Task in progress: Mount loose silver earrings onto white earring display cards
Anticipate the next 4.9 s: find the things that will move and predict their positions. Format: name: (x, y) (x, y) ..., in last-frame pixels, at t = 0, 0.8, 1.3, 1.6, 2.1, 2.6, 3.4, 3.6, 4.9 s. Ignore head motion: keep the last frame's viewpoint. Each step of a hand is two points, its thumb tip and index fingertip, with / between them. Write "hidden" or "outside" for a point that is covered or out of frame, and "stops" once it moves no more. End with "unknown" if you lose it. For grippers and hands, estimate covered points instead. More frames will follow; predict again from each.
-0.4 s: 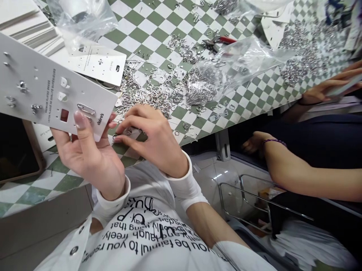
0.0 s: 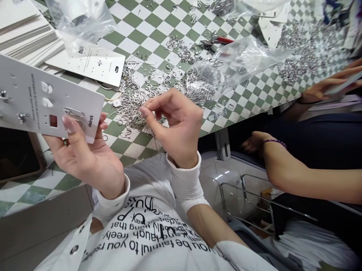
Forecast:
white earring display card: (45, 99) (233, 86) (128, 80) (133, 79) (133, 79) (138, 81) (137, 85) (138, 84) (134, 82)
small silver earring: hidden hidden (163, 113) (143, 101) (142, 110) (139, 108) (138, 109) (138, 109) (132, 112)
left hand: (70, 118)/(63, 100) (185, 157)/(202, 153) (152, 118)/(141, 111) (148, 122)/(143, 115) (145, 122)/(140, 115) (145, 124)/(143, 115) (144, 124)/(136, 106) (141, 125)/(139, 108) (135, 124)/(140, 123)

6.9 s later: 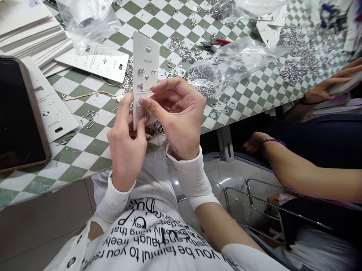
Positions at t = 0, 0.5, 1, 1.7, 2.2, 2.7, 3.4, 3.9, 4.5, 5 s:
white earring display card: (145, 80) (152, 79) (161, 78) (151, 83) (158, 86) (130, 81) (129, 83) (130, 87) (134, 91) (143, 97)
small silver earring: hidden hidden hidden (144, 103) (151, 106) (149, 106) (147, 106) (144, 110) (147, 113) hidden
left hand: (144, 118)/(137, 91) (141, 122)/(145, 92) (142, 126)/(149, 92) (153, 118)/(144, 99) (154, 109)/(143, 101) (141, 112)/(141, 106) (146, 116)/(138, 97) (143, 118)/(140, 134) (149, 113)/(144, 105) (133, 104)/(138, 135)
right hand: (143, 99)/(150, 94) (140, 103)/(153, 92) (142, 115)/(161, 96) (150, 91)/(177, 89) (168, 90)/(173, 93) (169, 120)/(193, 102) (156, 112)/(164, 101) (155, 109)/(156, 104) (154, 111)/(156, 108) (160, 124)/(166, 124)

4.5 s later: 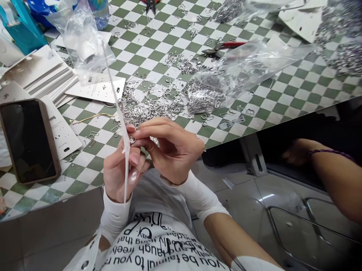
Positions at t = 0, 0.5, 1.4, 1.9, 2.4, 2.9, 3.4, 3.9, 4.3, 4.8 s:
white earring display card: (121, 120) (126, 128) (74, 135) (75, 134) (84, 125) (111, 123) (113, 123) (118, 120) (116, 109) (112, 106)
small silver earring: hidden hidden hidden hidden (163, 112) (164, 105) (173, 98) (158, 112) (138, 121) (123, 126)
left hand: (133, 140)/(133, 129) (115, 136)/(126, 158) (67, 141)/(75, 132) (69, 141)/(75, 132) (97, 129)/(127, 132) (107, 128)/(116, 138) (110, 128)/(116, 128) (121, 127)/(127, 133) (135, 129)/(126, 126) (128, 132)/(123, 124)
right hand: (138, 138)/(134, 139) (142, 152)/(147, 151) (176, 108)/(175, 109) (160, 110)/(162, 110) (163, 113)/(163, 115) (168, 108)/(165, 107) (171, 100)/(173, 98) (163, 113)/(165, 110) (141, 122)/(142, 122) (127, 125)/(127, 126)

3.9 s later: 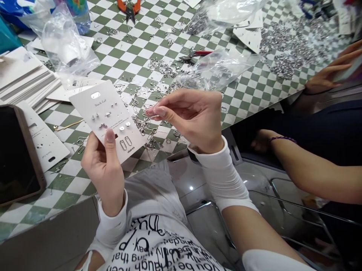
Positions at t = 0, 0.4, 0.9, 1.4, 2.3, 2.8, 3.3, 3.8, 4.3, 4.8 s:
white earring display card: (109, 123) (105, 112) (101, 109) (103, 105) (103, 103) (108, 102) (120, 102) (119, 100) (116, 114) (128, 115)
small silver earring: (147, 113) (129, 122) (114, 129) (117, 126) (115, 130) (120, 127) hidden hidden hidden hidden
left hand: (112, 129)/(118, 135) (126, 131)/(117, 128) (119, 135)/(113, 127) (120, 137)/(115, 124) (121, 136)/(118, 128) (121, 136)/(122, 128) (121, 138)/(123, 124) (123, 138)/(125, 127) (124, 134)/(118, 128) (136, 133)/(128, 127)
right hand: (152, 114)/(154, 111) (132, 123)/(133, 123) (118, 128)/(119, 128) (122, 126)/(119, 126) (120, 129)/(120, 131) (121, 128)/(123, 128) (123, 128)/(126, 128) (118, 132)/(132, 122) (136, 126)/(139, 119) (151, 137)/(154, 127)

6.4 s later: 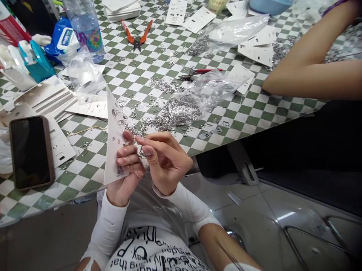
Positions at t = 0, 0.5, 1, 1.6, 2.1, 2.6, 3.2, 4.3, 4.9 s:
white earring display card: (115, 139) (115, 143) (132, 146) (123, 145) (155, 142) (145, 139) (134, 138) (112, 144) (143, 144)
left hand: (121, 138)/(127, 134) (128, 148)/(127, 137) (136, 154)/(136, 145) (136, 150)/(137, 144) (147, 151)/(141, 142) (135, 152)/(136, 142) (130, 153)/(132, 143) (117, 154)/(124, 141) (132, 158)/(127, 148)
right hand: (142, 148)/(137, 142) (143, 153)/(135, 146) (136, 153)/(140, 153) (138, 153)/(141, 155) (151, 155)/(144, 152) unknown

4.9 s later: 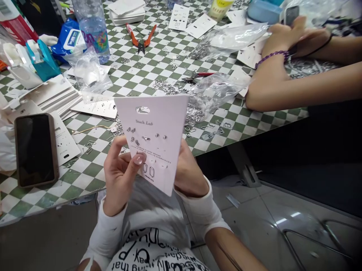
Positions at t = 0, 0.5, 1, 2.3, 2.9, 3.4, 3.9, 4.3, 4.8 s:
white earring display card: (153, 142) (160, 144) (116, 125) (114, 112) (114, 97) (114, 88) (119, 87) (116, 84) (119, 81)
left hand: (141, 154)/(135, 146) (143, 156)/(139, 145) (135, 162)/(134, 137) (124, 123)/(119, 115) (128, 110)/(125, 129) (133, 102)/(129, 112) (132, 99)/(130, 105) (133, 99)/(132, 102) (136, 102)/(137, 106)
right hand: (144, 157)/(144, 153) (154, 149)/(136, 154) (142, 126)/(142, 132) (127, 113)/(127, 120) (133, 99)/(134, 111) (140, 88)/(143, 89) (136, 101)/(135, 92) (142, 102)/(142, 98) (144, 105)/(142, 96)

